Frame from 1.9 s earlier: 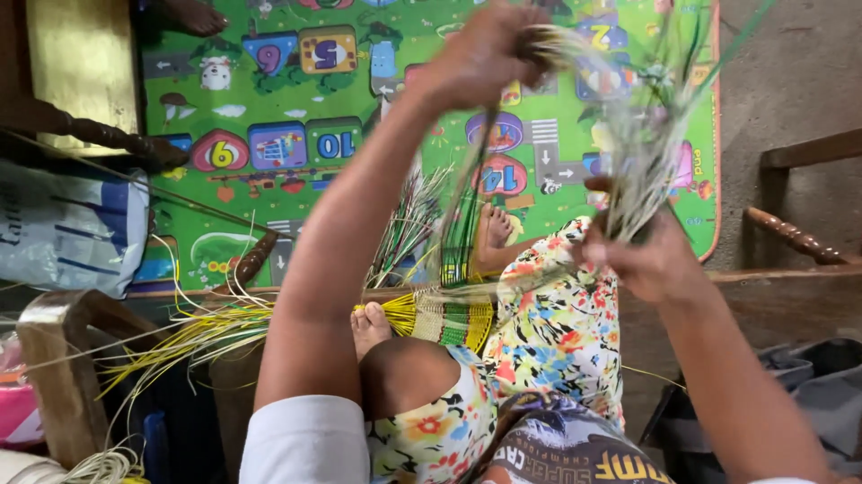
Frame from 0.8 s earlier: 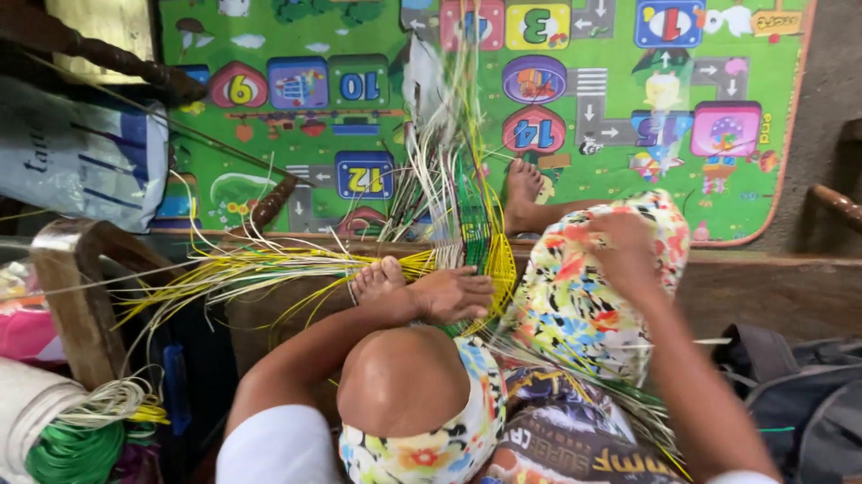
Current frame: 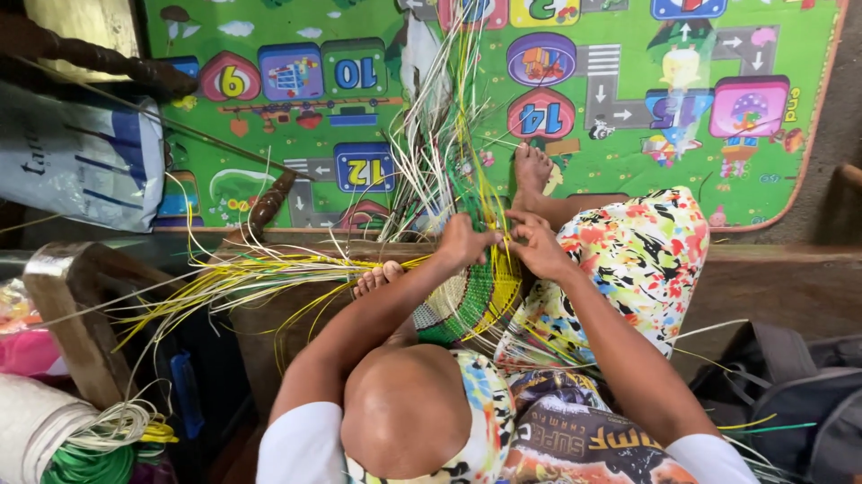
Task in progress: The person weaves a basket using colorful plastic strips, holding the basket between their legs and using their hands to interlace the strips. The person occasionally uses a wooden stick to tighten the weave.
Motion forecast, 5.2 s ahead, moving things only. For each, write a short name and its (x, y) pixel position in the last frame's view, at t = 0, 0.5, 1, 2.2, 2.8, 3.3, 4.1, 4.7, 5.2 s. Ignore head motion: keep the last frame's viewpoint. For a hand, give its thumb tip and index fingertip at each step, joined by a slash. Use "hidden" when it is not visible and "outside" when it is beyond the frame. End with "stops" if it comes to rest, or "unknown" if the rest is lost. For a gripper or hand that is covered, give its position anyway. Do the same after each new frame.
yellow, green and white woven basket piece with loose strips: (469, 293) (470, 285) (469, 283) (470, 275) (465, 275) (469, 297) (463, 280) stops
left hand: (502, 240)/(483, 238) (462, 132)/(462, 135) (437, 214)/(423, 211) (442, 119)/(446, 132) (373, 8)/outside (504, 300)/(521, 269) (503, 224)/(511, 222) (479, 206)/(479, 211) (494, 208)/(500, 199)
right hand: (505, 249)/(511, 244) (504, 240)/(508, 227) (619, 50)/(615, 69) (440, 238)/(434, 259) (713, 371)/(707, 360) (509, 241)/(509, 226) (547, 135)/(541, 122) (485, 248)/(499, 241) (561, 183)/(562, 190)

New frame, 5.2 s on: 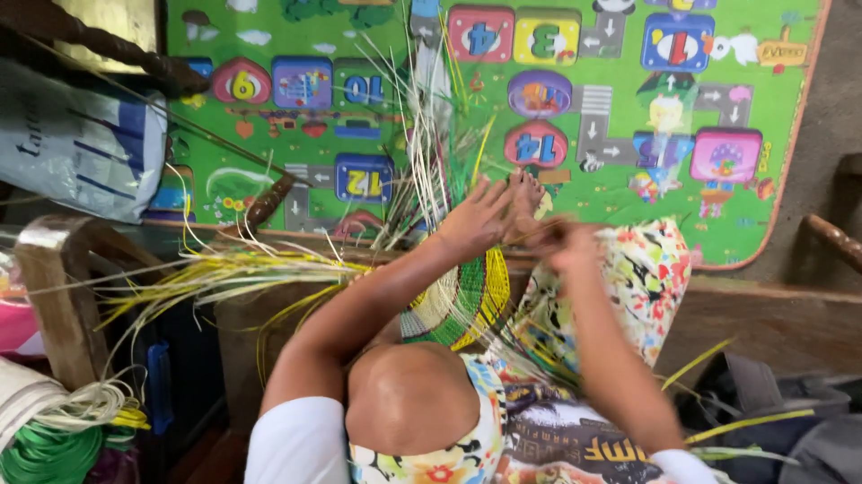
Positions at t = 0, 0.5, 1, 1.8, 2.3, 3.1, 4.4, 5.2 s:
left hand: (497, 230)/(503, 223) (505, 247)/(508, 230) (491, 236)/(495, 232) (497, 235)/(492, 232) (498, 248)/(499, 230) (466, 244)/(468, 246) (472, 256)/(468, 258) (446, 253)/(448, 254)
right hand: (560, 213)/(560, 220) (836, 371)/(792, 272) (499, 246)/(495, 251) (502, 237)/(503, 253) (807, 175)/(820, 172) (615, 128)/(596, 138) (499, 259)/(509, 224) (454, 255)/(461, 211)

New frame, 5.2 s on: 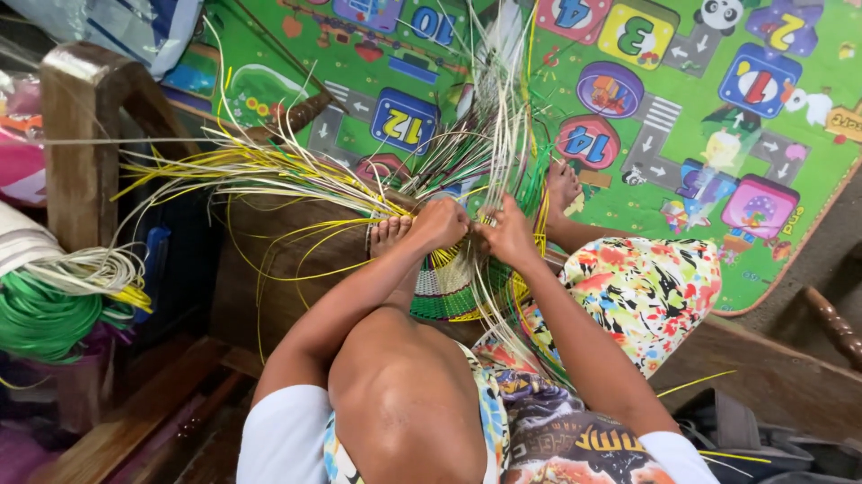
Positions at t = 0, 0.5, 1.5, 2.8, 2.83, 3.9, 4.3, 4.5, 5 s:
yellow, green and white woven basket piece with loose strips: (458, 277) (457, 273) (493, 269) (470, 269) (470, 268) (464, 277) (467, 275) stops
left hand: (467, 226)/(467, 228) (314, 224)/(314, 227) (588, 22)/(595, 16) (477, 220)/(469, 218) (477, 218)/(470, 218) (473, 221)/(459, 221) (474, 221)/(469, 214) (475, 226)/(470, 210) (477, 218)/(469, 213)
right hand: (478, 231)/(498, 189) (472, 224)/(486, 185) (599, 220)/(563, 204) (494, 210)/(521, 226) (489, 217)/(515, 227) (489, 233)/(494, 232) (492, 203)/(504, 205) (503, 190)/(514, 182) (495, 231)/(515, 223)

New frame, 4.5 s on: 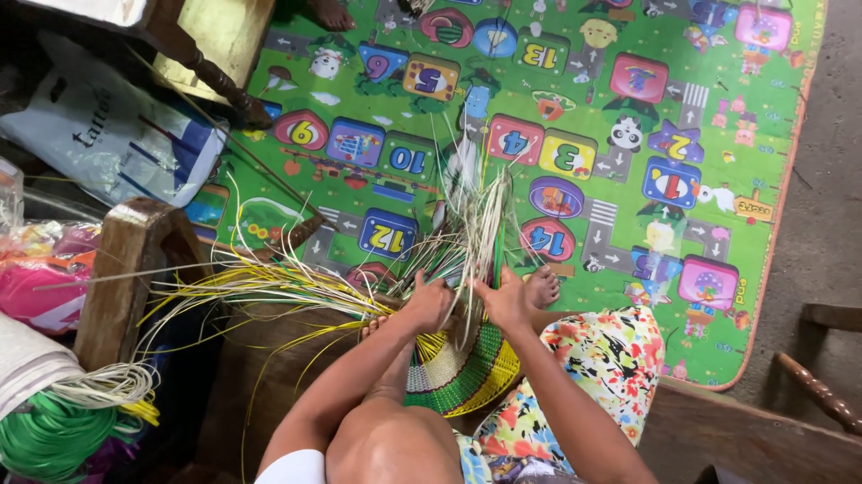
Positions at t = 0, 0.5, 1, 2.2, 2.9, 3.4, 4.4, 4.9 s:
left hand: (453, 325)/(448, 310) (455, 317)/(447, 314) (461, 317)/(447, 316) (454, 328)/(449, 319) (462, 323)/(454, 318) (458, 322)/(453, 316) (455, 330)/(448, 333) (473, 343)/(468, 324)
right hand: (472, 290)/(482, 282) (472, 328)/(490, 318) (470, 325)/(490, 314) (471, 292)/(503, 313) (473, 318)/(513, 301) (479, 324)/(495, 321) (486, 311)/(496, 310) (487, 298)/(504, 283)

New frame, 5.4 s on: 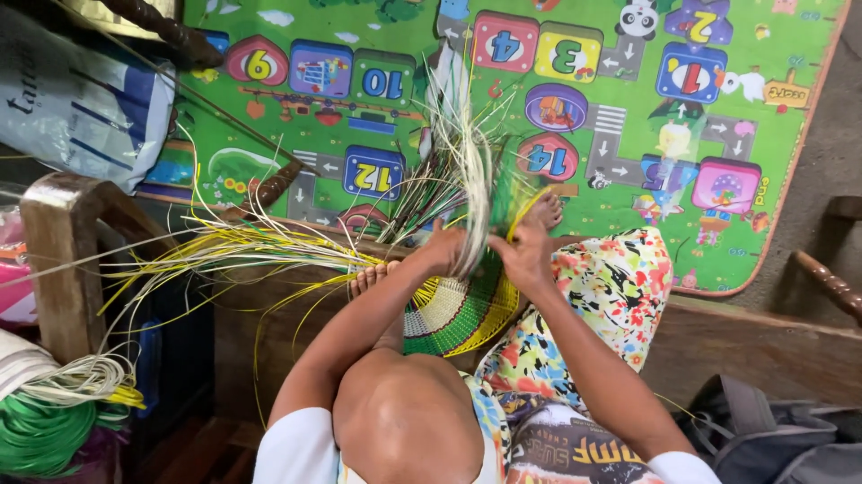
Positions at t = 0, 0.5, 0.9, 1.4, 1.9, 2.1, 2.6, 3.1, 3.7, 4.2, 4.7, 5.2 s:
left hand: (474, 266)/(469, 252) (479, 259)/(468, 262) (480, 242)/(479, 257) (478, 255)/(468, 260) (485, 269)/(473, 266) (488, 269)/(477, 269) (495, 265)/(487, 262) (496, 274)/(495, 261) (501, 266)/(504, 257) (498, 270)/(494, 268) (495, 266)/(495, 267) (488, 261)/(492, 263)
right hand: (481, 241)/(501, 235) (491, 260)/(505, 256) (485, 263)/(522, 229) (494, 279)/(503, 266) (487, 277)/(508, 276) (487, 265)/(501, 257) (489, 288)/(501, 277) (498, 277)/(503, 268) (492, 286)/(506, 284) (496, 280)/(511, 278) (506, 281)/(503, 277) (503, 255)/(507, 250)

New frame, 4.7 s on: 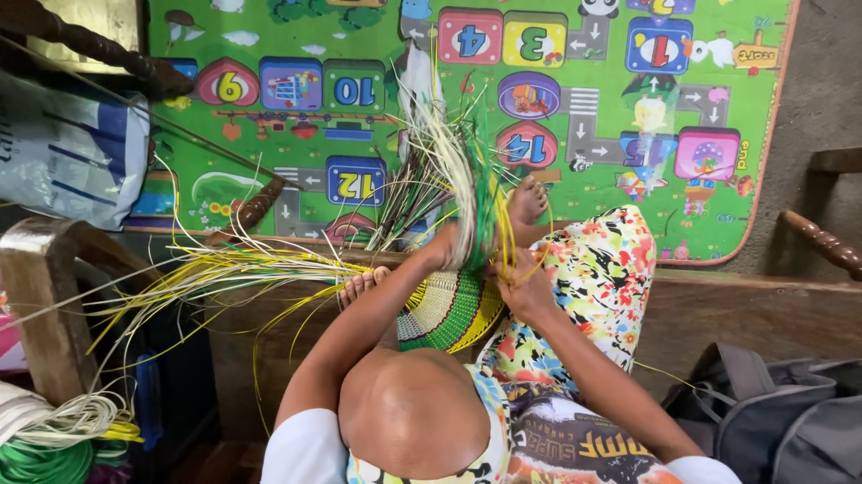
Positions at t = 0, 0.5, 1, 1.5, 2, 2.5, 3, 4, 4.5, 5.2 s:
left hand: (481, 258)/(481, 258) (474, 254)/(479, 254) (497, 250)/(491, 250) (494, 238)/(496, 237) (491, 247)/(490, 238) (470, 242)/(471, 253) (473, 258)/(463, 254) (468, 252)/(458, 256) (465, 247)/(458, 244) (466, 255)/(461, 259)
right hand: (494, 271)/(490, 268) (486, 246)/(490, 240) (475, 214)/(485, 212) (490, 252)/(501, 247) (482, 262)/(505, 250) (493, 232)/(500, 222) (499, 223)/(499, 226) (488, 251)/(495, 254) (490, 223)/(490, 219) (502, 234)/(500, 234)

